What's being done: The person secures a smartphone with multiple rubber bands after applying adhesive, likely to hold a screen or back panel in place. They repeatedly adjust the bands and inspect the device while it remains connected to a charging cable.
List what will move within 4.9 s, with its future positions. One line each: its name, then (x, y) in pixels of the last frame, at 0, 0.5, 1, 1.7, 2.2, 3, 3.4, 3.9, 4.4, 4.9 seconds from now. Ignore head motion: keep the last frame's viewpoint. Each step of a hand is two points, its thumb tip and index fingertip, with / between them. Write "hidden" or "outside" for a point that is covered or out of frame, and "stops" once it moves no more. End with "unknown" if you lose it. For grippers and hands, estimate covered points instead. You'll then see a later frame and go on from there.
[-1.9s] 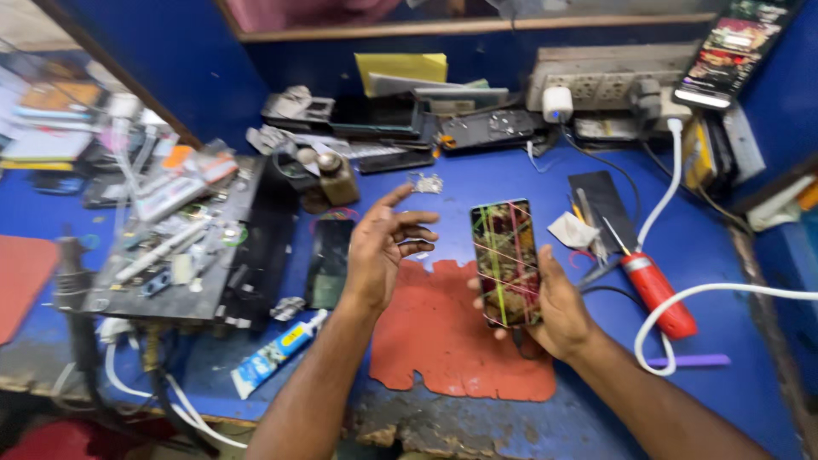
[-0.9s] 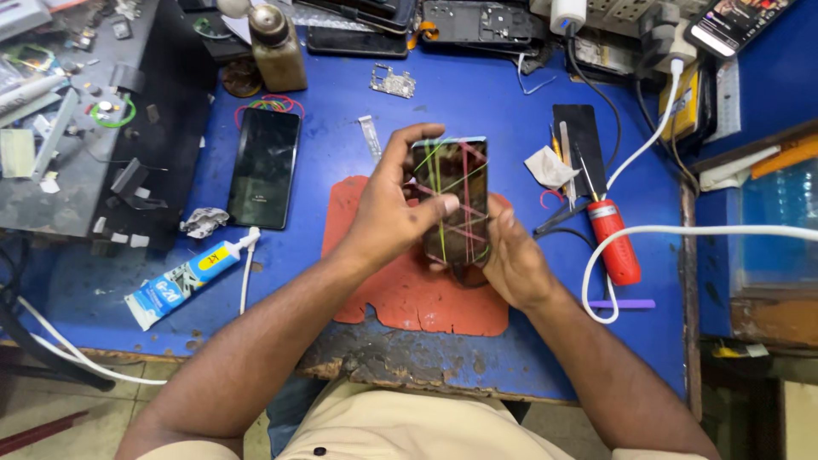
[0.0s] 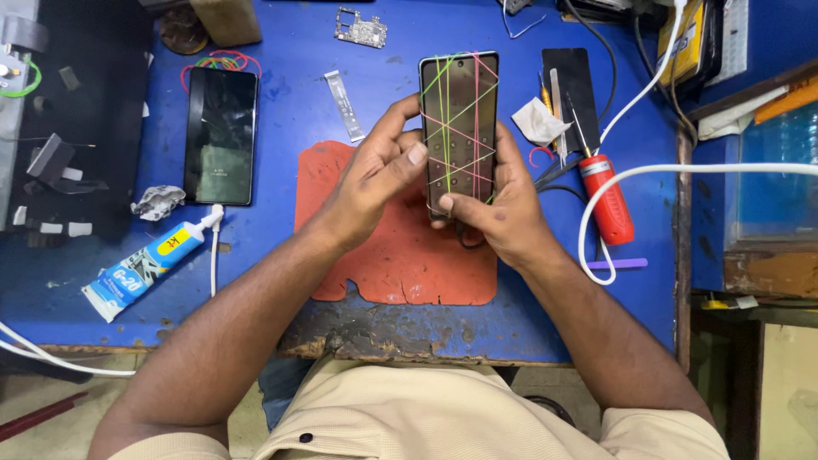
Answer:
black charging cable: (470, 244) (454, 241) (455, 242) (458, 241) (462, 241) (462, 242) (467, 241) (459, 238) stops
left hand: (420, 151)/(436, 101) (404, 135)/(430, 88) (415, 146)/(438, 96) (411, 143)/(437, 95) (415, 148)/(440, 100) (420, 153)/(441, 102) (423, 154)/(447, 102) (376, 113)/(421, 85) stops
right hand: (445, 200)/(467, 118) (483, 190)/(458, 111) (451, 205)/(463, 122) (467, 178)/(460, 126) (501, 149)/(460, 127) (448, 189)/(460, 135) (518, 143)/(471, 128) (492, 161)/(464, 113) (464, 212)/(469, 113) (461, 211)/(469, 114)

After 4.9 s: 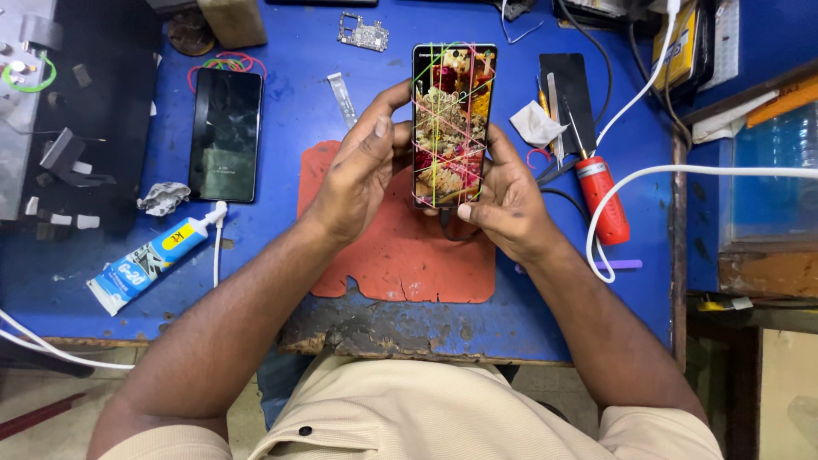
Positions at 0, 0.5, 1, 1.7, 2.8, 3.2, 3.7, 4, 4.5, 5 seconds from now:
smartphone wrapped in rubber bands: (451, 124) (446, 127) (511, 91) (548, 70) (591, 68) (582, 73) (590, 74) (585, 74) (604, 72) (596, 75)
black charging cable: (452, 236) (450, 236) (479, 218) (490, 203) (518, 245) (516, 245) (514, 242) (512, 233) (510, 216) (513, 226)
left hand: (381, 118)/(423, 83) (380, 116)/(420, 86) (436, 187)/(429, 192) (444, 190)/(459, 172) (530, 190)/(509, 206) (534, 174)/(518, 196) (523, 175)/(511, 195) (512, 180)/(503, 197) (459, 147)/(447, 151) (440, 168)/(435, 168)
right hand: (460, 210)/(469, 116) (456, 208)/(458, 117) (574, 126)/(508, 69) (595, 100)/(509, 66) (651, 88)/(571, 48) (645, 90)/(559, 52) (643, 103)/(552, 61) (625, 113)/(538, 75) (646, 114)/(567, 59) (644, 113)/(552, 70)

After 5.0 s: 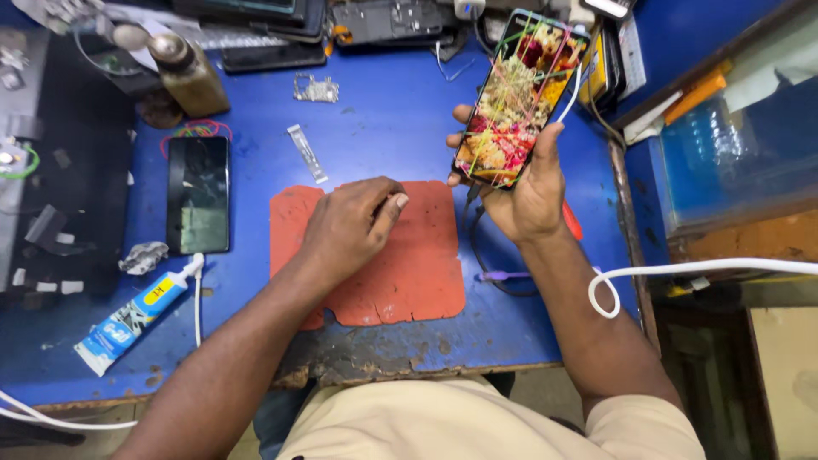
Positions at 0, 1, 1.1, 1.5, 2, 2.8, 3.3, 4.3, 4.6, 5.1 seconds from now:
smartphone wrapped in rubber bands: (520, 100) (501, 110) (498, 114) (485, 120) (499, 125) (488, 134) (487, 133) (393, 203) (347, 173) (346, 160)
black charging cable: (474, 240) (472, 246) (472, 247) (472, 250) (473, 242) (477, 254) (475, 254) (499, 217) (506, 214) (509, 214)
left hand: (400, 197)/(396, 198) (401, 198)/(397, 198) (400, 198)/(396, 199) (400, 199)/(394, 199) (400, 197)/(395, 195) (396, 195)/(393, 195) (397, 195)/(393, 195) (317, 153)/(413, 142) (258, 140)/(356, 113) (271, 146)/(370, 109)
right hand: (565, 126)/(484, 99) (547, 130)/(463, 111) (544, 131)/(460, 114) (544, 126)/(455, 118) (549, 125)/(464, 120) (539, 127)/(455, 133) (539, 127)/(454, 135) (439, 200)/(389, 184) (399, 238)/(388, 224) (404, 230)/(403, 232)

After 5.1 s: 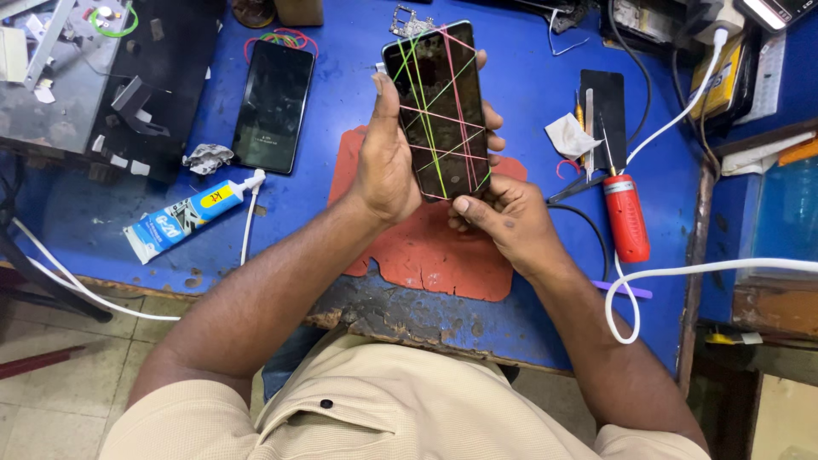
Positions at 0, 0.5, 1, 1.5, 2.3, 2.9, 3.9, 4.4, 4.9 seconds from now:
smartphone wrapped in rubber bands: (436, 111) (434, 110) (432, 117) (434, 116) (403, 102) (408, 106) (439, 129) stops
left hand: (368, 74)/(475, 62) (360, 71)/(470, 59) (360, 73)/(471, 66) (363, 75)/(472, 65) (327, 61)/(418, 32) (335, 67)/(428, 36) (371, 88)/(470, 69) stops
right hand: (462, 201)/(458, 203) (459, 201)/(455, 203) (452, 207)/(448, 209) (453, 206)/(449, 208) (461, 201)/(454, 185) (450, 201)/(456, 191) (451, 211)/(487, 162) (451, 214)/(481, 165) (449, 215)/(478, 166)

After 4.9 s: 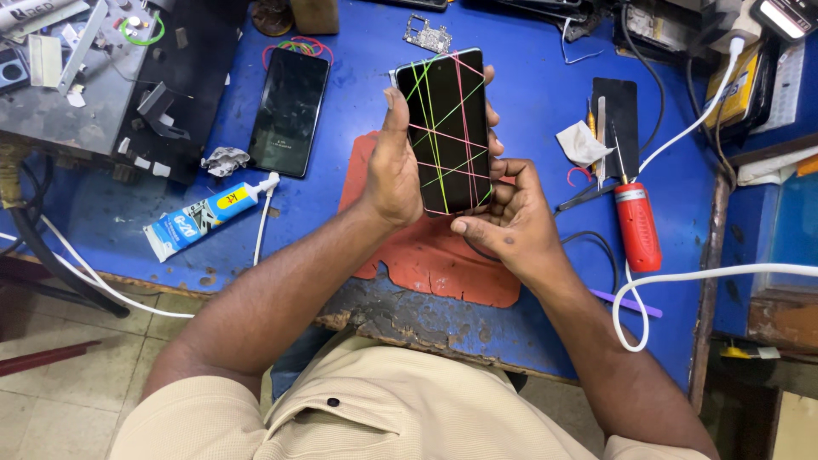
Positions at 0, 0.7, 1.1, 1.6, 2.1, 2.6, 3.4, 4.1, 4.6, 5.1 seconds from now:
smartphone wrapped in rubber bands: (446, 133) (438, 123) stops
left hand: (382, 90)/(482, 77) (370, 83)/(471, 68) (367, 86)/(466, 67) (369, 86)/(470, 65) (365, 87)/(466, 63) (371, 91)/(469, 69) (367, 92)/(467, 67) (363, 85)/(465, 58) (367, 86)/(465, 67) (371, 84)/(467, 77)
right hand: (459, 220)/(488, 172) (459, 225)/(467, 195) (461, 217)/(459, 218) (463, 210)/(461, 210) (466, 209)/(466, 205) (468, 210)/(469, 203) (464, 207)/(498, 180) (469, 216)/(486, 171) (460, 222)/(469, 185) (458, 227)/(463, 194)

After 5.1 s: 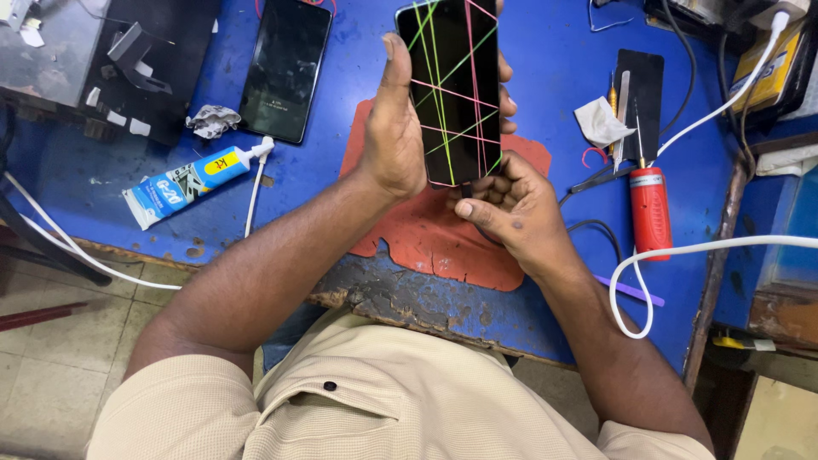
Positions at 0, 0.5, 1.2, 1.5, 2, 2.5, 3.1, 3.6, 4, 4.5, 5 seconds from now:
smartphone wrapped in rubber bands: (451, 91) (454, 94) (449, 95) (420, 78) (494, 133) (540, 120) (533, 127) (537, 125) (533, 129) (513, 133) (479, 140)
black smartphone: (285, 72) (285, 72) (285, 72) (285, 72) (285, 72) (285, 72) (285, 72) (363, 129) (373, 127) (369, 133) (369, 133)
white charging cable: (254, 192) (254, 192) (254, 192) (254, 192) (254, 192) (254, 192) (169, 278) (229, 285) (237, 291) (264, 265) (264, 239)
left hand: (380, 41)/(487, 40) (384, 46)/(489, 29) (376, 47)/(486, 57) (344, 36)/(454, 26) (445, 80)/(529, 100) (303, 97)/(297, 104) (285, 126)/(276, 129) (352, 193)/(332, 192) (368, 195)/(343, 201) (420, 231)/(422, 212) (436, 220)/(435, 203)
right hand: (463, 205)/(470, 170) (462, 205)/(463, 173) (470, 192)/(466, 190) (471, 199)/(468, 199) (532, 178)/(500, 129) (584, 162)/(506, 120) (567, 173)/(512, 122) (570, 169)/(517, 114) (563, 170)/(517, 118) (517, 157)/(508, 119) (488, 170)/(476, 131)

